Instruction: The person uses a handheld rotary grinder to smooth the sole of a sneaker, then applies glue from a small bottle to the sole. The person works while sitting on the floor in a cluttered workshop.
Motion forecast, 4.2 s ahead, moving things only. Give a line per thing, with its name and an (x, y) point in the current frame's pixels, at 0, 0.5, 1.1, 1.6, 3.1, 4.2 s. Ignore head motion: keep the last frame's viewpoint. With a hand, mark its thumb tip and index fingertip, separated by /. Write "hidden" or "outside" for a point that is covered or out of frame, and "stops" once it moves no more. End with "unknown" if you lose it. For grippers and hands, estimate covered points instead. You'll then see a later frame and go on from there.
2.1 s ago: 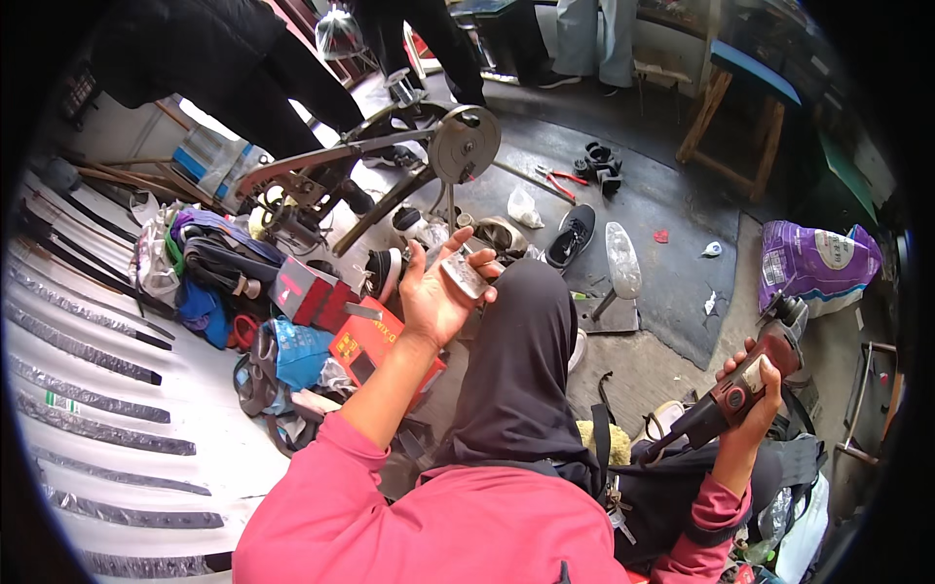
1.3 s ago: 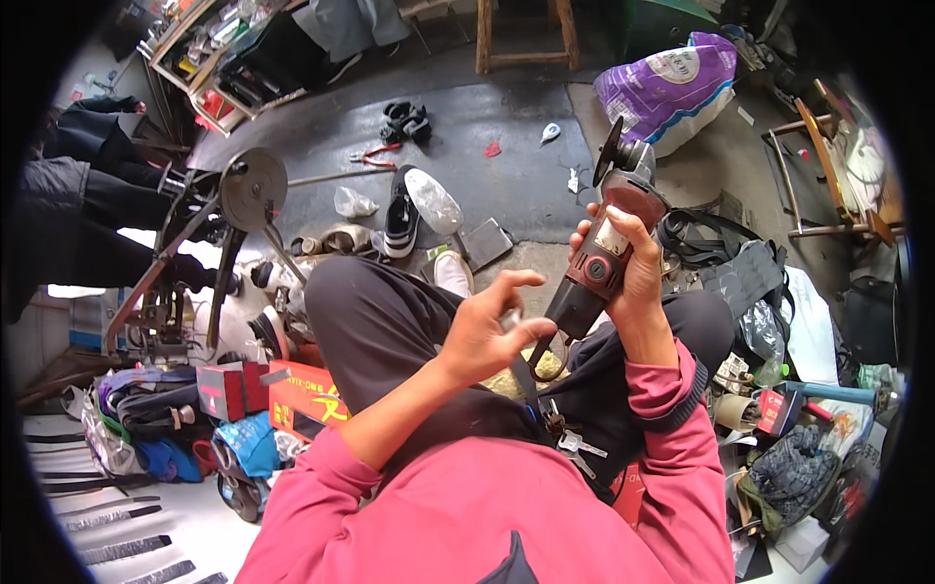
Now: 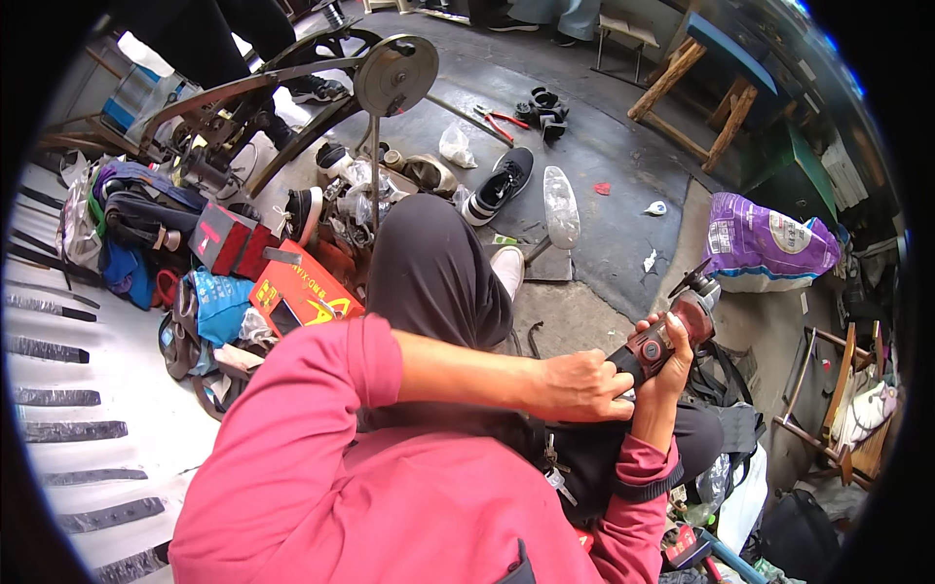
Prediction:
red and black angle grinder: (665, 339) (663, 341) (670, 353) (691, 343) (666, 288) (666, 291)
small flat whitish sole piece: hidden hidden (532, 247) (561, 213) (558, 236) (559, 233)
left hand: (607, 410)/(613, 404) (599, 411)/(604, 400) (534, 218)/(546, 226) (567, 206)/(555, 196) (549, 240)/(550, 230) (549, 238)/(552, 221)
right hand: (674, 318)/(663, 314) (672, 321)/(665, 315) (676, 335)/(673, 327) (677, 332)/(692, 317) (656, 327)/(664, 299) (655, 330)/(667, 301)

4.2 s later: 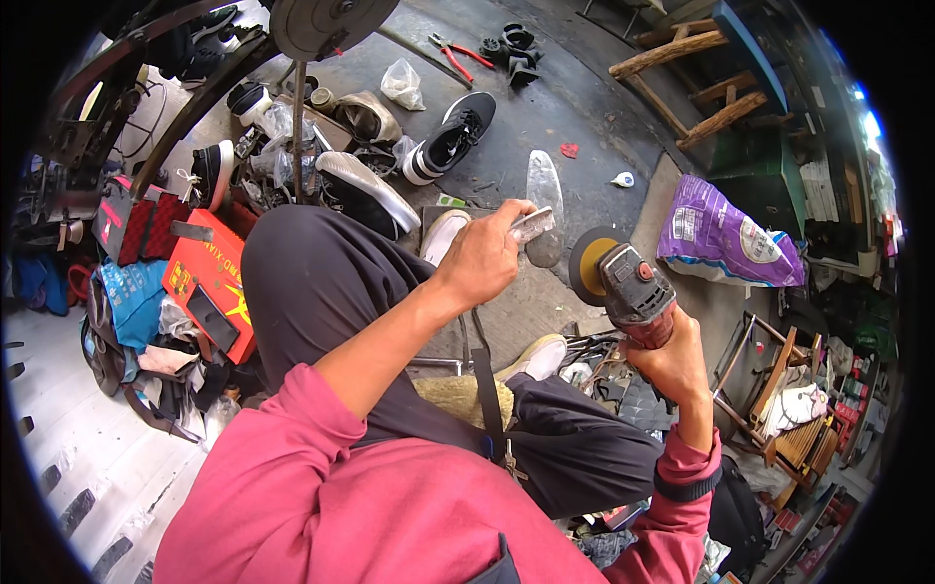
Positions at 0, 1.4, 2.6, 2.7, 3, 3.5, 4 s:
red and black angle grinder: (640, 304) (603, 294) (611, 312) (612, 310) (605, 308) (607, 310) (617, 320)
right hand: (624, 345)/(638, 312) (609, 342)/(617, 315) (606, 354)/(617, 326) (606, 353)/(616, 324) (604, 354)/(615, 328) (603, 357)/(613, 326) (613, 364)/(623, 340)

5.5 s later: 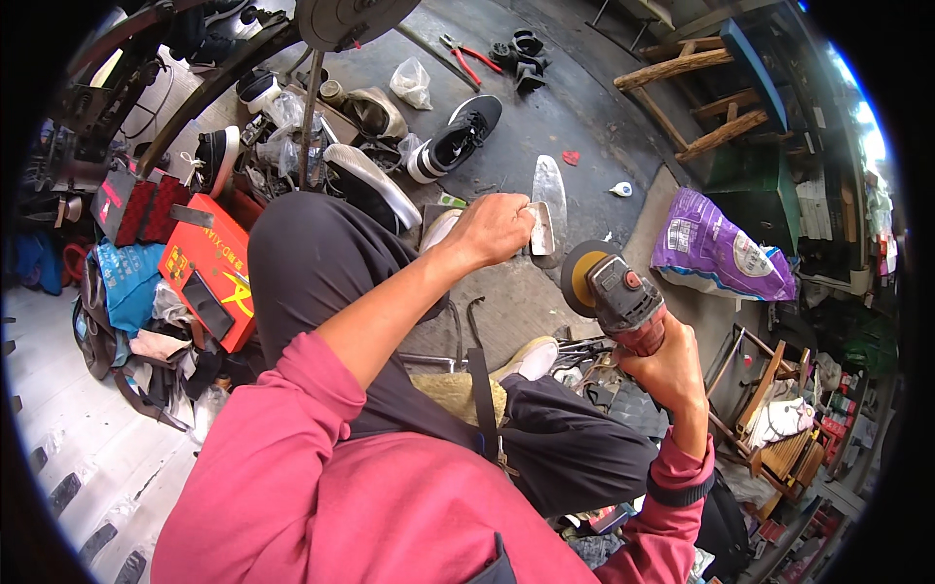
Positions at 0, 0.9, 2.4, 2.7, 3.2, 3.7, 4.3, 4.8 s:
red and black angle grinder: (631, 310) (607, 280) (606, 294) (611, 305) (612, 308) (614, 294) (611, 278) (609, 282)
small flat whitish sole piece: (541, 229) (538, 246) (536, 253) (540, 254) (539, 254) (536, 257) stops
left hand: (534, 208)/(517, 222) (544, 224)/(527, 217) (538, 222)/(528, 221) stops
right hand: (622, 354)/(635, 322) (618, 329)/(631, 299) (619, 347)/(630, 316) (621, 356)/(632, 325) (622, 358)/(633, 328) (627, 343)/(639, 314) (626, 331)/(635, 302) (628, 334)/(636, 302)

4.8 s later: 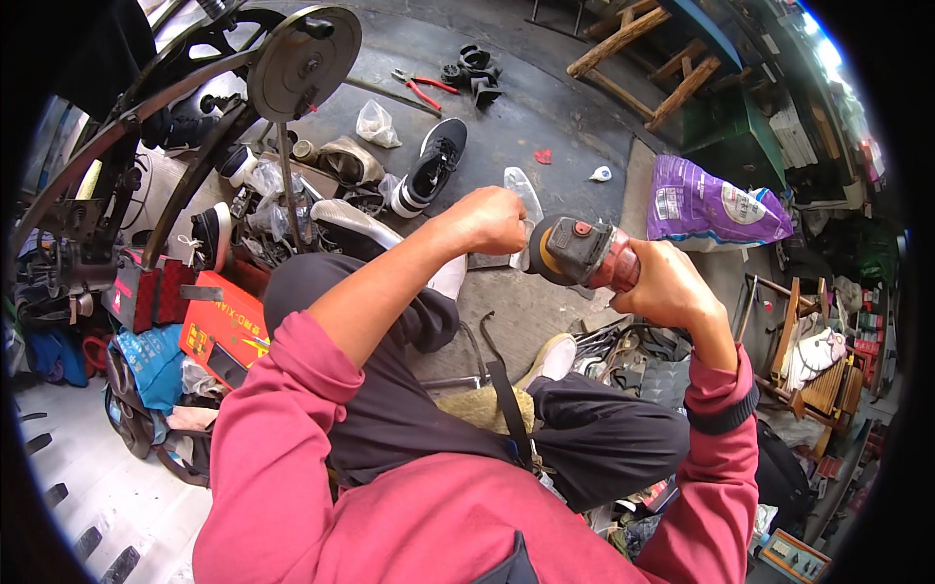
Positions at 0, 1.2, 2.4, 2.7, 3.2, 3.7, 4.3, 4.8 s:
red and black angle grinder: (596, 258) (635, 300) (588, 291) (578, 284) (577, 284) (580, 293) (582, 306) (591, 300)
small flat whitish sole piece: (520, 257) (522, 249) (512, 243) (516, 238) (517, 236) (514, 242) stops
left hand: (515, 227)/(510, 228) (505, 237)/(487, 238) (503, 231)/(487, 234) (505, 233)/(490, 235) (505, 233)/(490, 235) (505, 234)/(491, 235) (501, 236)/(490, 238) (505, 237)/(508, 221)
right hand: (626, 302)/(627, 270) (644, 348)/(651, 315) (605, 341)/(611, 308) (597, 334)/(602, 303) (598, 332)/(605, 307) (598, 341)/(605, 313) (593, 354)/(599, 324) (590, 348)/(598, 320)

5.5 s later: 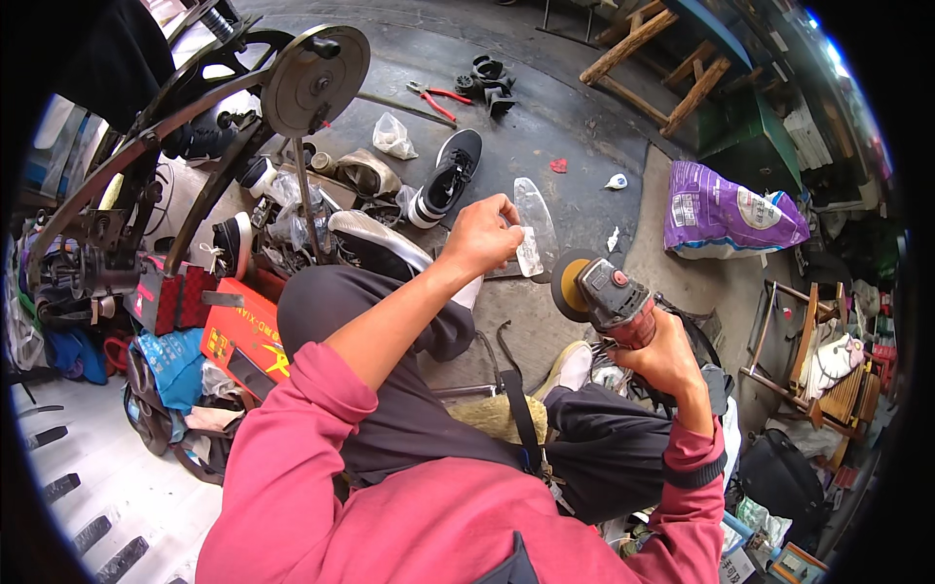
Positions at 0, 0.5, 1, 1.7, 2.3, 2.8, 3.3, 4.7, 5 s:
red and black angle grinder: (619, 307) (616, 303) (598, 285) (602, 291) (608, 300) (599, 299) (594, 267) (598, 296) (617, 306)
left hand: (517, 234)/(513, 226) (518, 234)/(504, 241) (521, 234)/(508, 243) (518, 234)/(507, 242) (519, 234)/(506, 242) (518, 236)/(505, 244) (519, 237)/(506, 245) (522, 233)/(515, 244) (517, 233)/(513, 241)
right hand: (614, 353)/(621, 324) (610, 345)/(617, 321) (600, 334)/(605, 313) (607, 340)/(618, 318) (610, 350)/(620, 328) (615, 345)/(619, 320) (611, 318)/(617, 294) (620, 338)/(626, 307) (628, 353)/(637, 325)

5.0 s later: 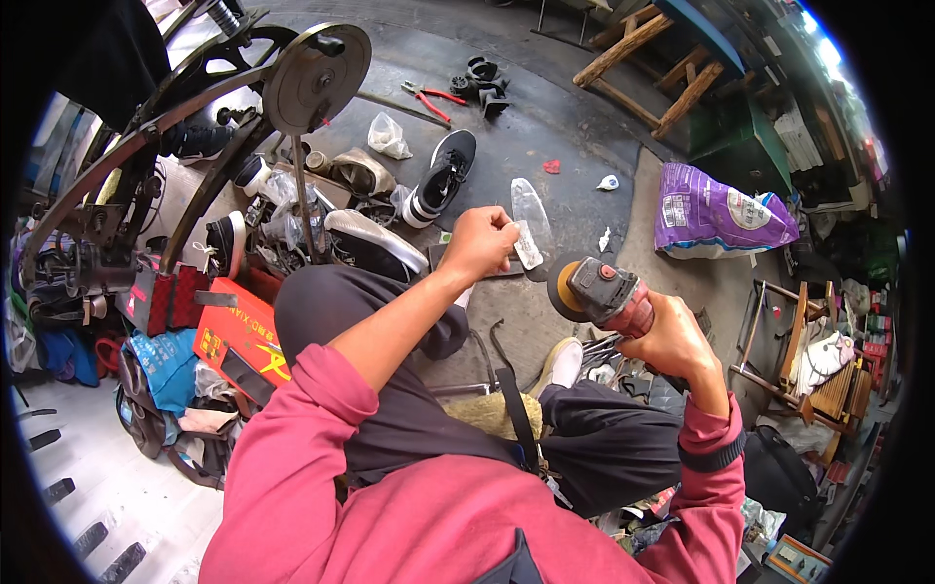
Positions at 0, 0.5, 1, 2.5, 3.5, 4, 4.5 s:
red and black angle grinder: (614, 299) (610, 305) (593, 296) (613, 303) (607, 308) (612, 304) (662, 300)
left hand: (516, 229)/(511, 237) (510, 250)/(505, 255) (517, 251)/(515, 244) (514, 251)/(510, 249) (514, 252)/(509, 250) (512, 252)/(509, 252) (506, 237)/(500, 255)
right hand: (626, 345)/(634, 318) (616, 355)/(623, 329) (602, 343)/(612, 319) (614, 348)/(621, 327) (610, 356)/(615, 334) (615, 350)/(622, 332) (641, 334)/(647, 314)

